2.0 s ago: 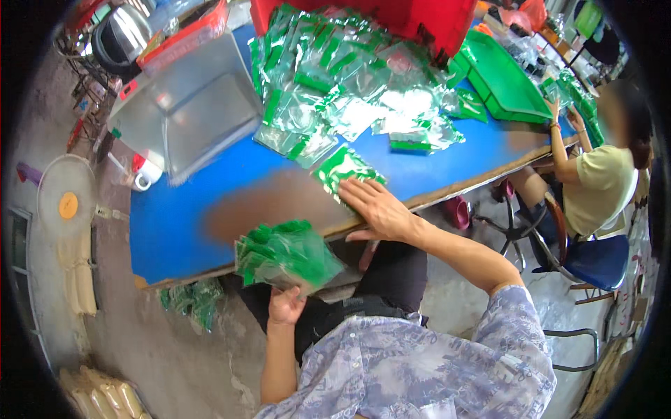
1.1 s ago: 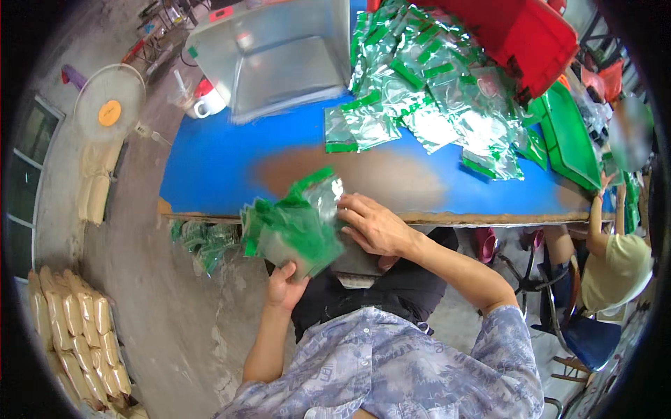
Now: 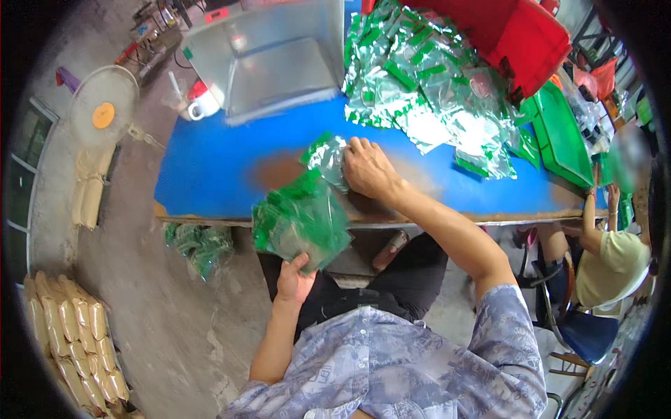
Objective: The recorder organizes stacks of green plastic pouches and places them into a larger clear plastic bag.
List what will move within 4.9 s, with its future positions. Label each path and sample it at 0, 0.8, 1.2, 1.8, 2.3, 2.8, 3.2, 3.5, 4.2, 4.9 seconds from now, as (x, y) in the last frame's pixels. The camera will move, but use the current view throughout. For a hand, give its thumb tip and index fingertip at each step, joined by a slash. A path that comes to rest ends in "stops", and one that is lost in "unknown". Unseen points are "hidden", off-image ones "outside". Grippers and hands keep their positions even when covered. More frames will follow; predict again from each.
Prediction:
stack of green pouches: (301, 222) (331, 222) (327, 228) (329, 231) (323, 226) (286, 230) (290, 235) (309, 209) (340, 162) (346, 162)
clear pouch with green header: (475, 158) (475, 158) (434, 185) hidden hidden hidden hidden hidden hidden hidden
left hand: (303, 256)/(300, 235) (319, 255)/(326, 236) (313, 260)/(317, 238) (322, 260)/(322, 237) (316, 260)/(319, 235) (275, 273)/(278, 247) (274, 276)/(283, 253) (288, 249)/(299, 222) (336, 194)/(318, 152) (347, 187)/(332, 151)
right hand: (345, 168)/(346, 158) (394, 178)/(397, 170) (412, 197)/(419, 185) (412, 146)/(432, 121) (370, 223)/(361, 209) (341, 157)/(336, 129) (378, 171)/(401, 142) (419, 148)/(443, 130) (351, 198)/(381, 129) (355, 196)/(374, 135)

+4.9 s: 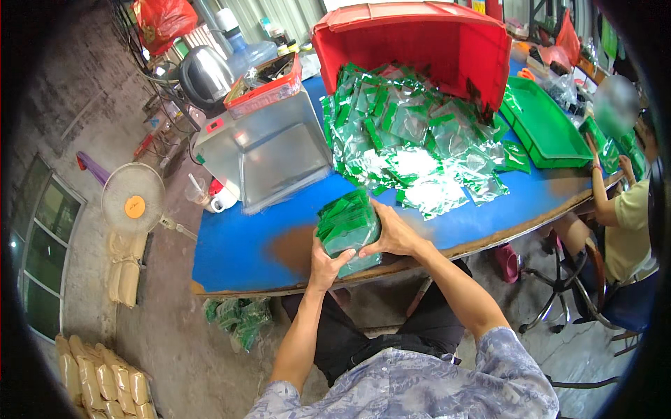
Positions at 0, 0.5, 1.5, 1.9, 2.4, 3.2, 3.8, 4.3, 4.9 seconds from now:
stack of green pouches: (348, 228) (340, 224) (352, 236) (344, 237) (360, 252) (382, 243) (406, 253) (400, 246) (391, 232)
large clear plastic bag: hidden hidden hidden hidden hidden hidden (285, 177) (286, 175) (294, 221)
left hand: (353, 249)/(335, 222) (352, 244)/(319, 206) (357, 264)/(319, 217) (353, 260)/(331, 223) (322, 239)/(319, 222) (358, 222)/(351, 213) (288, 180)/(284, 184) (279, 171)/(279, 182) (310, 220)/(303, 222)
right hand: (362, 255)/(368, 199) (357, 260)/(358, 212) (360, 249)/(364, 223) (351, 256)/(348, 201) (355, 254)/(361, 229) (376, 245)/(377, 217) (419, 232)/(408, 231) (417, 227)/(401, 226) (409, 215)/(392, 215)

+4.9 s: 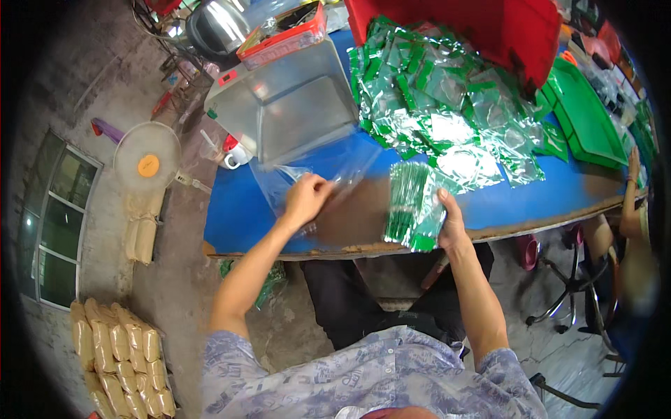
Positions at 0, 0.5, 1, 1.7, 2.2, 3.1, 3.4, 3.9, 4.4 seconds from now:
stack of green pouches: (417, 205) (411, 217) (404, 219) (383, 230) (384, 243) (351, 205) (347, 204) (277, 211) (277, 211)
large clear plastic bag: (312, 183) (322, 194) (410, 219) (417, 260) (407, 266) (364, 242) (350, 233) (282, 235) (282, 235)
left hand: (330, 184)/(322, 185) (339, 183)/(335, 183) (436, 287)/(436, 285) (492, 252)/(512, 236) (337, 210)/(368, 209) (312, 205)/(322, 206) (294, 204)/(288, 186) (358, 225)/(358, 193) (357, 219)/(349, 188)
right hand: (439, 190)/(419, 186) (417, 196)/(409, 191) (396, 193)/(397, 185) (394, 233)/(383, 214) (386, 200)/(376, 211) (363, 213)/(349, 219) (346, 306)/(343, 317) (568, 343)/(524, 345) (447, 199)/(439, 189)

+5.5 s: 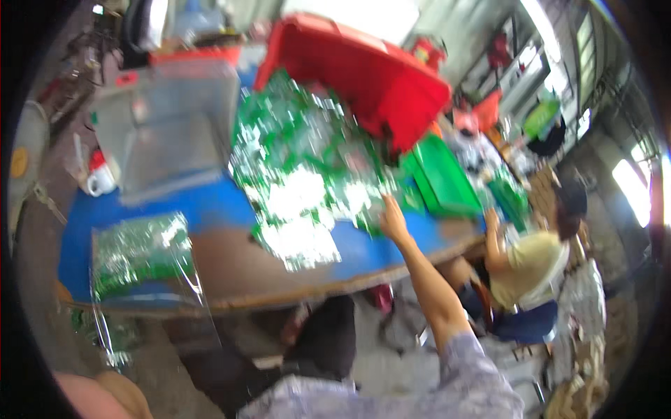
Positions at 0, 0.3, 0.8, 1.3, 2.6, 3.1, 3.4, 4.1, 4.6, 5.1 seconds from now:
stack of green pouches: (369, 209) (365, 212) (308, 243) (256, 283) (252, 291) (255, 299) (261, 295) (259, 304) (247, 296) (252, 296)
left hand: (92, 309)/(56, 221) (91, 358)/(51, 286) (296, 296)/(288, 285) (268, 299)/(263, 290) (262, 311)/(258, 301) (267, 320)/(261, 306) (270, 314)/(264, 302) (262, 324)/(257, 308) (254, 318)/(248, 303) (259, 317)/(254, 302)
right hand: (376, 213)/(379, 194) (371, 218)/(382, 204) (326, 260)/(323, 249) (297, 296)/(289, 267) (296, 289)/(289, 282) (292, 275)/(285, 257) (358, 226)/(377, 214) (327, 190)/(344, 163) (310, 247)/(324, 218) (306, 286)/(305, 259)

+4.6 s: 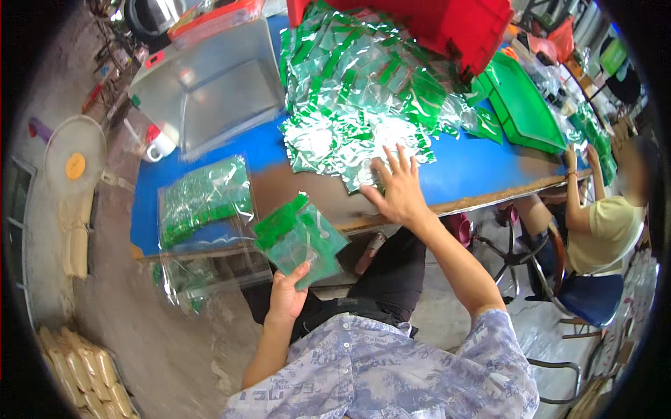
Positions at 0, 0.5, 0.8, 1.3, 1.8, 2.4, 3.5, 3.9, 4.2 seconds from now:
stack of green pouches: (300, 241) (305, 241) (310, 239) (309, 243) (316, 241) (287, 240) (303, 249) (305, 241) (284, 247)
left hand: (306, 263)/(303, 247) (311, 261)/(309, 247) (316, 258)/(315, 244) (315, 265)/(315, 246) (323, 266)/(320, 249) (299, 264)/(296, 248) (312, 268)/(312, 250) (316, 260)/(313, 244) (290, 269)/(288, 249)
right hand: (361, 186)/(376, 154) (358, 228)/(357, 199) (360, 213)/(358, 188) (373, 205)/(379, 182) (354, 221)/(345, 215) (326, 215)/(319, 202) (358, 149)/(369, 140) (304, 185)/(312, 176) (311, 223)/(317, 223)

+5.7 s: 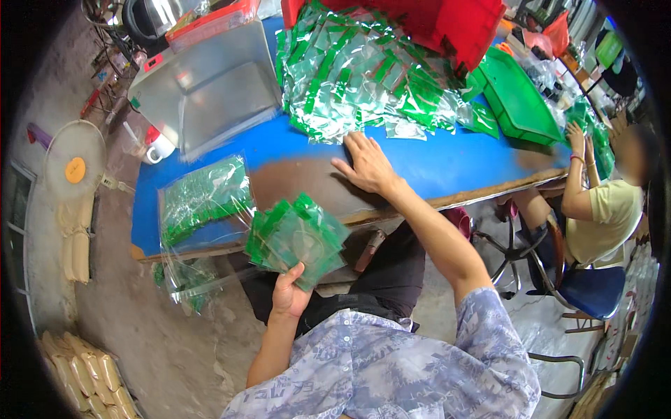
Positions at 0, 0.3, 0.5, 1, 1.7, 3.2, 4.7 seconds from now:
stack of green pouches: (297, 240) (294, 243) (297, 239) (293, 235) (302, 237) (290, 234) (310, 232)
clear pouch with green header: hidden (345, 183) (316, 203) hidden hidden hidden hidden
right hand: (335, 161)/(345, 143) (358, 196)/(363, 179) (347, 216)/(334, 205) (326, 186)/(317, 174) (324, 146)/(334, 123) (338, 217)/(330, 209) (345, 197)/(346, 182)

